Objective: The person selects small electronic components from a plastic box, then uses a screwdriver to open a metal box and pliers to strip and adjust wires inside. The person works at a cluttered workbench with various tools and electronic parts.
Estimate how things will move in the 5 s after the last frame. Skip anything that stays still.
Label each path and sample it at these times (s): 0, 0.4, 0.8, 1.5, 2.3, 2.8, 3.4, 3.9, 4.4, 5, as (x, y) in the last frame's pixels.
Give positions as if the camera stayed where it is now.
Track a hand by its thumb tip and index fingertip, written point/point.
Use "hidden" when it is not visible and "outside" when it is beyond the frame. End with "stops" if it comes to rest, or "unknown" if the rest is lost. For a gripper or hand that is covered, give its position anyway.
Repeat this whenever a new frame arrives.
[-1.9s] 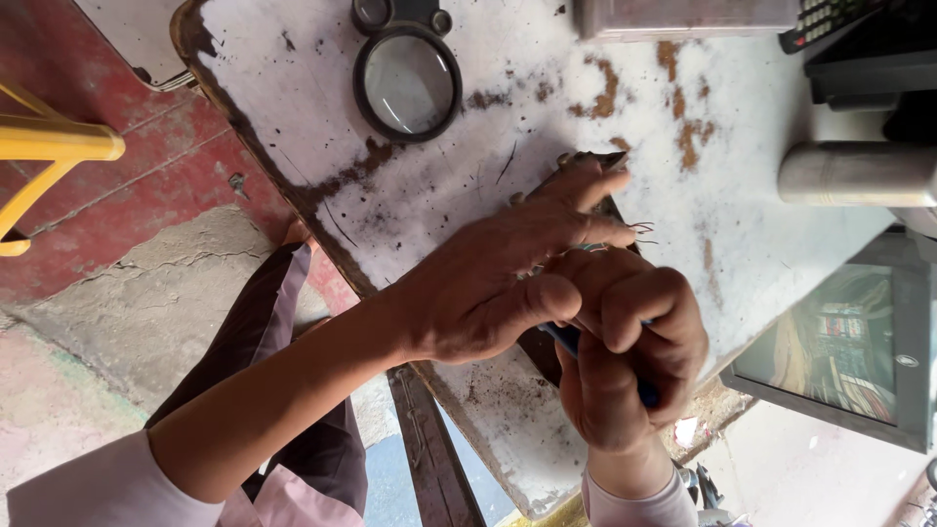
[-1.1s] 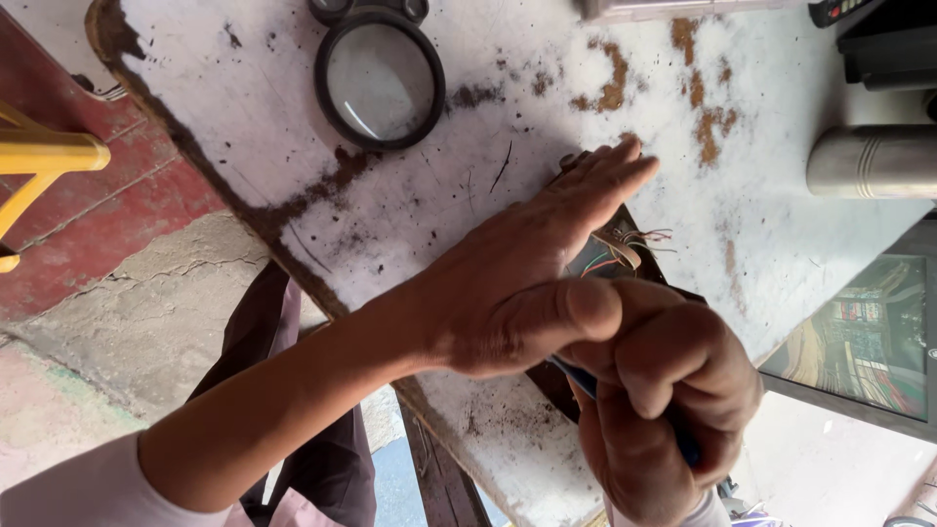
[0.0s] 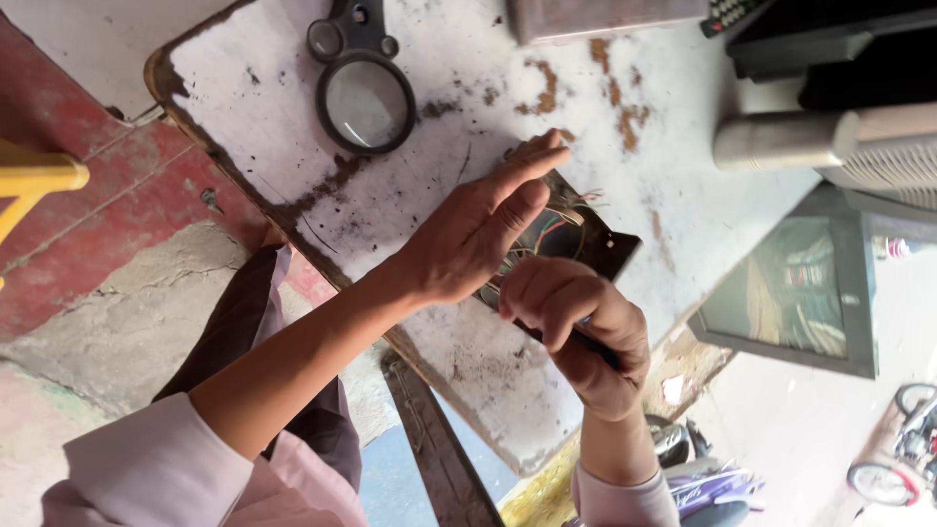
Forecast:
open black metal box with wires: (556, 237) (550, 259) (553, 250) (541, 256) (527, 260) (527, 261) (528, 258) (518, 253) (522, 249) (508, 274)
blue-handled needle-nose pliers: (574, 329) (573, 342) (523, 328) (479, 360) (451, 380) (471, 352) (471, 354) (490, 348) (528, 340) (511, 390)
left hand: (533, 202)/(561, 150) (505, 222)/(560, 164) (502, 225)/(554, 169) (489, 231)/(522, 193) (483, 223)/(509, 204) (486, 223)/(510, 207) (480, 231)/(504, 215) (447, 342)/(454, 328) (430, 350)/(477, 326) (412, 379)/(437, 297)
right hand: (555, 347)/(564, 337) (620, 386)/(666, 346) (544, 376)/(600, 341) (501, 399)/(529, 380) (458, 411)/(433, 418) (455, 391)/(475, 383) (450, 394)/(472, 388) (450, 394)/(502, 378) (598, 387)/(599, 367) (580, 465)/(554, 446)

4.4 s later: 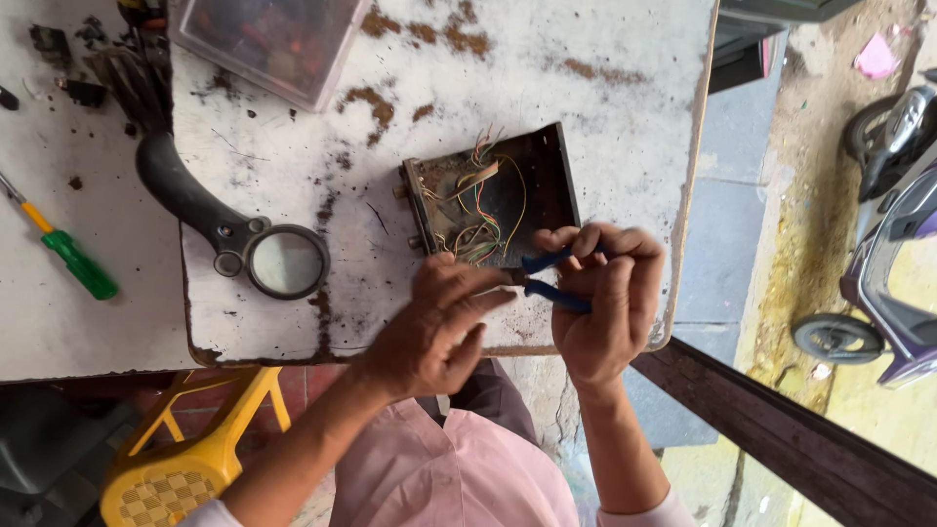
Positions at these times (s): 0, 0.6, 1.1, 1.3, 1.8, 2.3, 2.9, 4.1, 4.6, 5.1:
open black metal box with wires: (490, 203) (504, 223) (500, 220) (498, 222) (497, 225) (495, 228) (496, 199) stops
blue-handled needle-nose pliers: (539, 277) (565, 313) (564, 318) (559, 321) (539, 321) (534, 320) (524, 309) hidden hidden (535, 306)
left hand: (492, 329)/(506, 289) (502, 352)/(471, 286) (501, 354)/(469, 291) (497, 355)/(467, 291) (494, 358)/(465, 296) (491, 360)/(465, 299) (447, 195)/(421, 161) (415, 216)/(424, 190) (419, 225)/(421, 192) (419, 227)/(425, 176)
right hand: (623, 263)/(612, 246) (663, 325)/(631, 326) (616, 358)/(621, 348) (608, 366)/(619, 363) (581, 370)/(591, 375) (577, 370)/(589, 379) (568, 358)/(598, 342) unknown

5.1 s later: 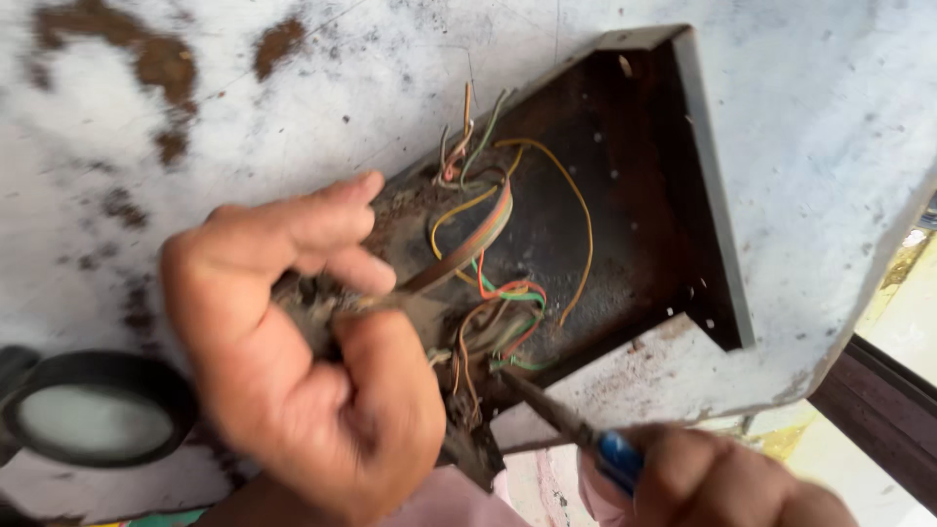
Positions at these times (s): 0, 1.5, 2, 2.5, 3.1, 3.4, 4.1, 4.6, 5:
open black metal box with wires: (527, 249) (551, 478) (538, 287) (525, 497) (495, 434) (487, 455) outside outside outside
blue-handled needle-nose pliers: (608, 446) outside (653, 522) outside outside outside outside outside outside
left hand: (355, 330)/(343, 228) (445, 384)/(388, 322) (504, 376)/(515, 348) (478, 461)/(468, 494) (426, 446)/(453, 458) (436, 482)/(448, 462) (420, 467)/(432, 461) outside outside
right hand: outside outside (627, 498)/(634, 502) (586, 525)/outside outside outside outside outside (561, 516)/(621, 498)

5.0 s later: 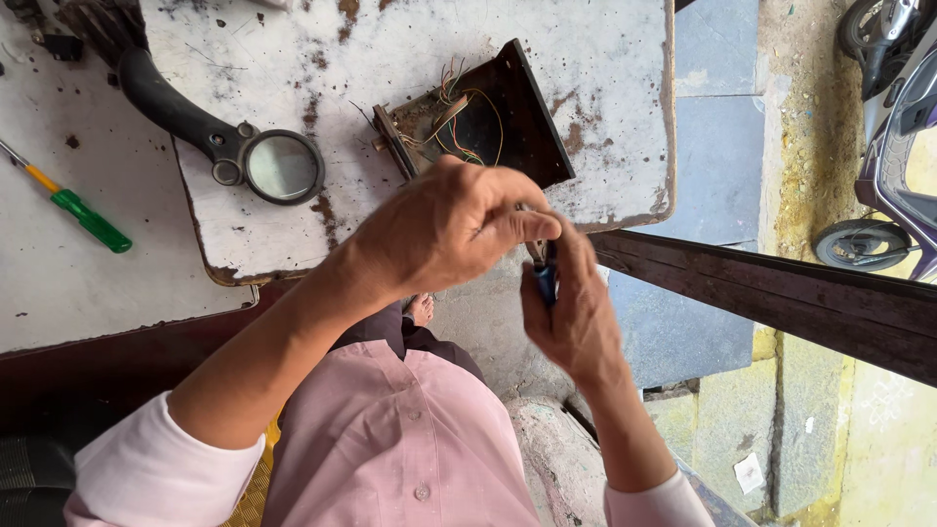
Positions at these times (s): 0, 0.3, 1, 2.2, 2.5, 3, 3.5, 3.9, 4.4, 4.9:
open black metal box with wires: (474, 138) (479, 142) (501, 151) (457, 144) (486, 133) (478, 129) stops
blue-handled needle-nose pliers: (543, 269) (515, 282) (537, 230) (497, 207) (496, 226) (484, 199) (504, 200) (528, 213) (504, 193) (492, 193)
left hand: (539, 229)/(529, 218) (450, 121)/(366, 49) (466, 76)/(461, 25) (428, 199)/(375, 144) (425, 173)/(411, 131) (402, 169)/(405, 119) stops
right hand: (529, 271)/(551, 211) (512, 310)/(524, 248) (531, 256)/(526, 212) (508, 255)/(497, 205) (505, 265)/(493, 222) (477, 232)/(479, 190) (500, 228)/(502, 190) (509, 238)/(497, 210) (491, 228)/(515, 176) (496, 231)/(488, 184)

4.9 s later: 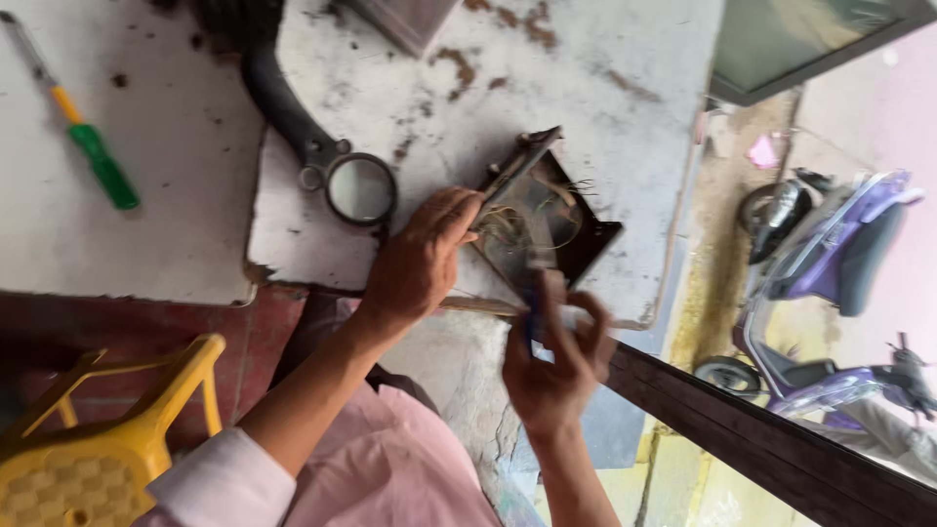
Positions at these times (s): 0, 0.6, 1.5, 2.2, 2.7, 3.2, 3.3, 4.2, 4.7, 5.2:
blue-handled needle-nose pliers: (539, 281) (584, 298) (512, 292) (559, 281) (515, 283) (551, 350) (538, 363) (592, 364) (556, 303) (523, 245)
left hand: (460, 234)/(473, 195) (464, 235)/(475, 195) (465, 236)/(474, 197) (449, 235)/(468, 194) (463, 241)/(476, 201) (469, 272)/(466, 223) (483, 322)/(485, 267) (526, 358)/(538, 329) (482, 274)/(490, 267) (488, 269)/(480, 262)
right hand: (527, 314)/(544, 275) (562, 314)/(596, 283) (506, 330)/(507, 300) (547, 315)/(563, 270) (520, 339)/(522, 277) (534, 387)/(560, 333) (529, 398)/(544, 349) (723, 371)/(678, 381) (685, 328)/(634, 339) (617, 291)/(605, 259)

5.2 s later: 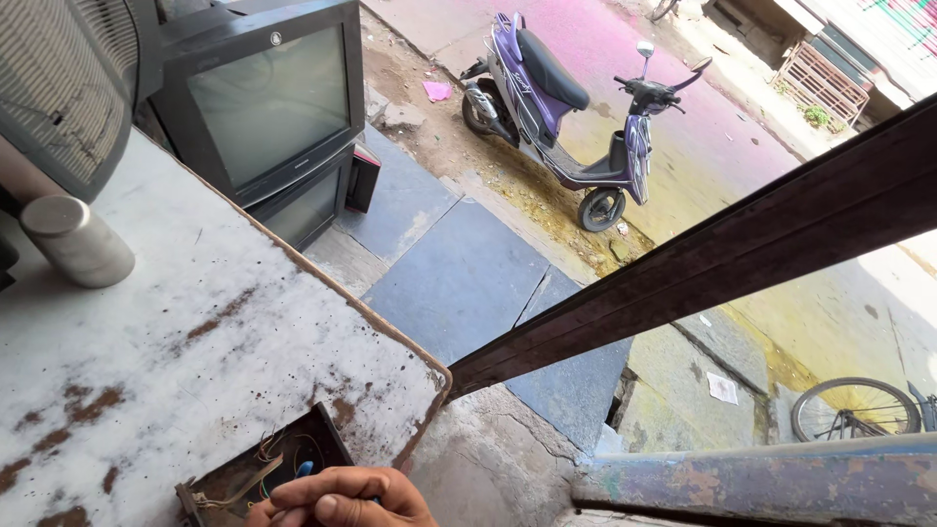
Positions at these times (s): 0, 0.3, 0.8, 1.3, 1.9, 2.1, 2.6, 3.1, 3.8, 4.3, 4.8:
open black metal box with wires: (271, 476) (271, 476) (271, 476) (306, 489) (293, 478) (292, 478) (295, 477) (298, 481) (303, 477) stops
blue-handled needle-nose pliers: (305, 474) (342, 494) (476, 510) (398, 508) outside outside outside outside outside outside outside
left hand: (337, 476)/(333, 471) (350, 478)/(337, 471) outside outside/(321, 514) outside/(311, 509) outside/(312, 509) outside/(317, 511) outside/(323, 516) outside/(326, 515) outside/(330, 505) outside/(385, 506)
right hand: (336, 490)/(301, 489) (385, 510)/(372, 503) (518, 489)/(527, 462) (434, 506)/(451, 480) outside outside outside outside outside/(456, 515) outside/(445, 508) outside/(440, 519)

